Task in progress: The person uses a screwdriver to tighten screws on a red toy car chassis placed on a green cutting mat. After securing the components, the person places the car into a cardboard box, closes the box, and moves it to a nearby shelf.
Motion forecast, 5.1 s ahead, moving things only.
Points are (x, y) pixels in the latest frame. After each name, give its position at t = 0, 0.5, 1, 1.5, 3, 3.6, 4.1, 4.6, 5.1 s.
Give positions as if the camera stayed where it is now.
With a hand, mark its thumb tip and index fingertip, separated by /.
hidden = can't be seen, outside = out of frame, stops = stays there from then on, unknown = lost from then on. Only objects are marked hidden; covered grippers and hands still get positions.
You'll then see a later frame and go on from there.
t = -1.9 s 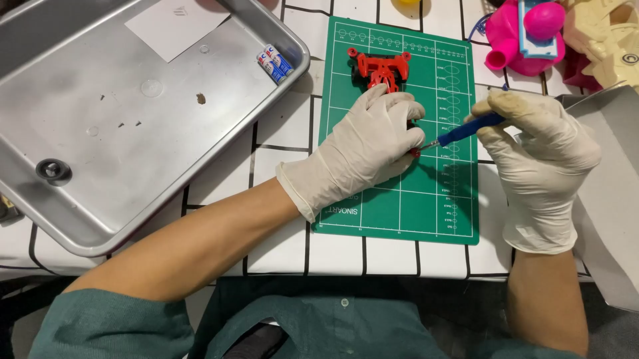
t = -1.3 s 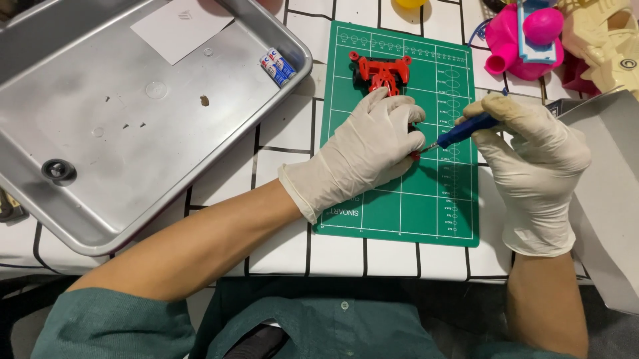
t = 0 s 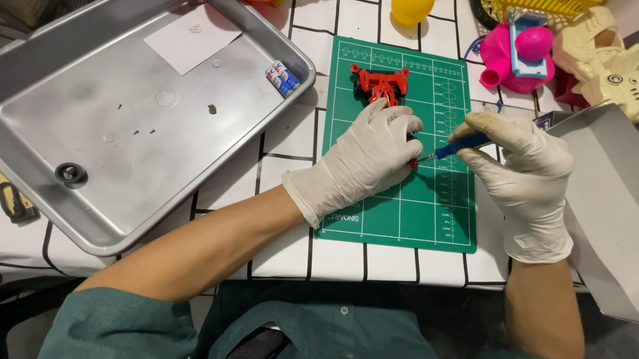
blue-handled screwdriver: (457, 146) (461, 143) (463, 146) (459, 149) (485, 134) (508, 125) (498, 127) (467, 99) (431, 130)
red toy car chassis: (381, 100) (382, 99) (382, 99) (381, 99) (382, 98) (386, 116) stops
small dark screw: (136, 132) (136, 132) (136, 132) (136, 132) (136, 132) hidden hidden hidden (379, 126)
left hand: (411, 156)/(405, 153) (411, 159)/(406, 152) (414, 155)/(406, 152) (412, 158)/(407, 152) (409, 163)/(406, 154) (182, 85)/(190, 95) (136, 133)/(133, 132) (378, 124)/(379, 123) (373, 124)/(373, 117)
right hand: (457, 146)/(471, 115) (460, 152)/(477, 104) (456, 148)/(475, 110) (453, 152)/(470, 112) (470, 138)/(500, 94) (501, 130)/(520, 107) (495, 138)/(513, 121) (461, 104)/(480, 84) (426, 125)/(430, 119)

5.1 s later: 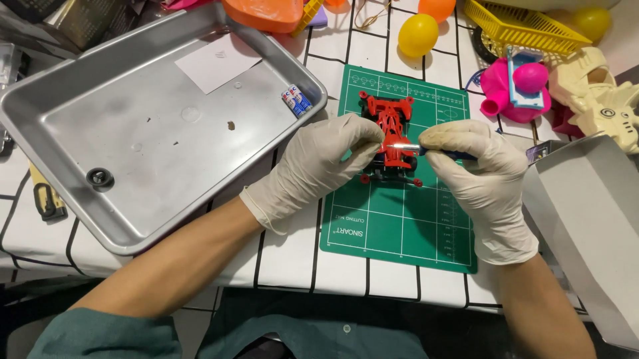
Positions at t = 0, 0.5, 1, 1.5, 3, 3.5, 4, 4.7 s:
blue-handled screwdriver: (431, 151) (427, 153) (423, 155) (419, 158) (422, 156) (420, 155) (433, 155) (402, 164)
small dark screw: (383, 146) (383, 149) (380, 149) (379, 150) (382, 150) (379, 150) (374, 161) (361, 178)
left hand: (378, 143)/(378, 136) (375, 144)/(379, 142) (374, 143)/(377, 141) (373, 142)/(373, 143) (377, 144)/(380, 143) (378, 143)/(379, 142) (360, 149)/(361, 148) (356, 157)/(361, 151)
right hand: (426, 146)/(430, 141) (423, 147)/(426, 142) (420, 154)/(422, 147) (416, 152)/(416, 151) (424, 153)/(423, 151) (424, 151)/(423, 150) (427, 159)/(440, 129) (395, 166)/(413, 136)

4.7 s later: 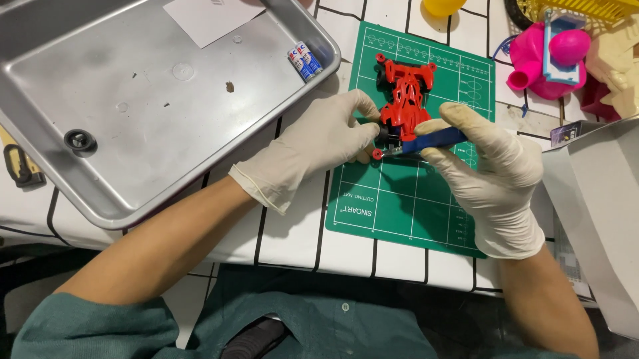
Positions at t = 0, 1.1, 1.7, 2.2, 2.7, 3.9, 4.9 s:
blue-handled screwdriver: (427, 141) (416, 146) (414, 143) (415, 146) (412, 149) (411, 153) (412, 158)
left hand: (373, 129)/(377, 123) (375, 159)/(387, 154) stops
right hand: (418, 143)/(445, 108) (407, 147)/(431, 114) (431, 135)/(432, 110) (419, 143)/(433, 130) (422, 137)/(423, 137) (416, 150)/(417, 134) (414, 158)/(422, 143)

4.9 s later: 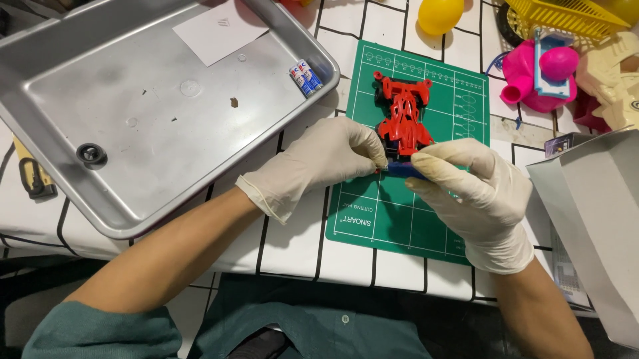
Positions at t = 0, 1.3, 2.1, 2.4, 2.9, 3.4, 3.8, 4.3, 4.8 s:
blue-handled screwdriver: (407, 170) (403, 169) (484, 115) (477, 112) (487, 83) (485, 78) (477, 85) (472, 87) (468, 91)
small dark screw: (174, 120) (174, 120) (177, 124) (179, 126) (253, 116) (338, 105) (413, 95) stops
left hand: (376, 168)/(385, 168) (372, 169)/(382, 170) (254, 110)/(279, 94) (178, 124)/(175, 115) (315, 94)/(311, 92) (396, 86)/(402, 92) (384, 88)/(405, 92) (403, 90)/(407, 91) (402, 90)/(407, 95)
right hand: (409, 170)/(416, 155) (404, 164)/(411, 151) (485, 115)/(523, 98) (483, 113)/(518, 100) (499, 76)/(531, 53) (499, 76)/(527, 49) (485, 87)/(516, 59) (480, 88)/(512, 61) (473, 95)/(508, 69)

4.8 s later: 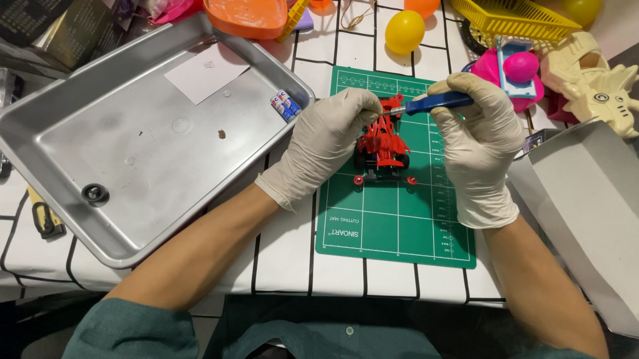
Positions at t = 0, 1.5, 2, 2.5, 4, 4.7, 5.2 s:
blue-handled screwdriver: (427, 103) (434, 103) (438, 67) (430, 71) (441, 68) (437, 72) (435, 72)
small dark screw: (380, 114) (383, 110) (406, 94) (399, 96) stops
left hand: (370, 108)/(375, 111) (373, 108)/(380, 96) (393, 142)/(388, 111) (392, 143)/(387, 119) stops
right hand: (433, 106)/(457, 81) (439, 102)/(467, 74) (434, 67)/(461, 37) (425, 71)/(449, 41) (443, 59)/(469, 34) (439, 61)/(460, 44) (434, 63)/(458, 40)

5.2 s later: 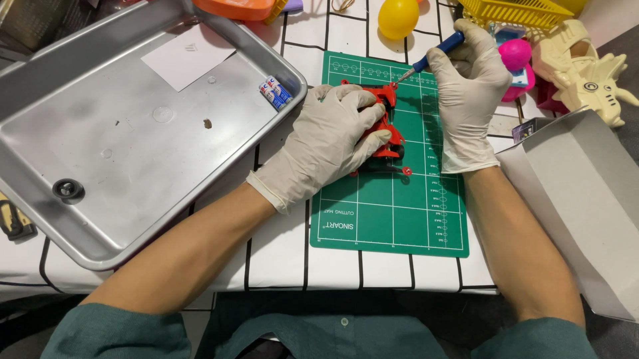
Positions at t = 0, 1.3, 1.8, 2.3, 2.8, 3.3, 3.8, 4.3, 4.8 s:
right hand: (431, 48)/(457, 23) (420, 56)/(439, 24) (414, 54)/(440, 29) (437, 57)/(440, 18) (436, 55)/(442, 20) (435, 50)/(453, 22) (443, 53)/(442, 21) (439, 48)/(448, 25) (436, 51)/(441, 22)

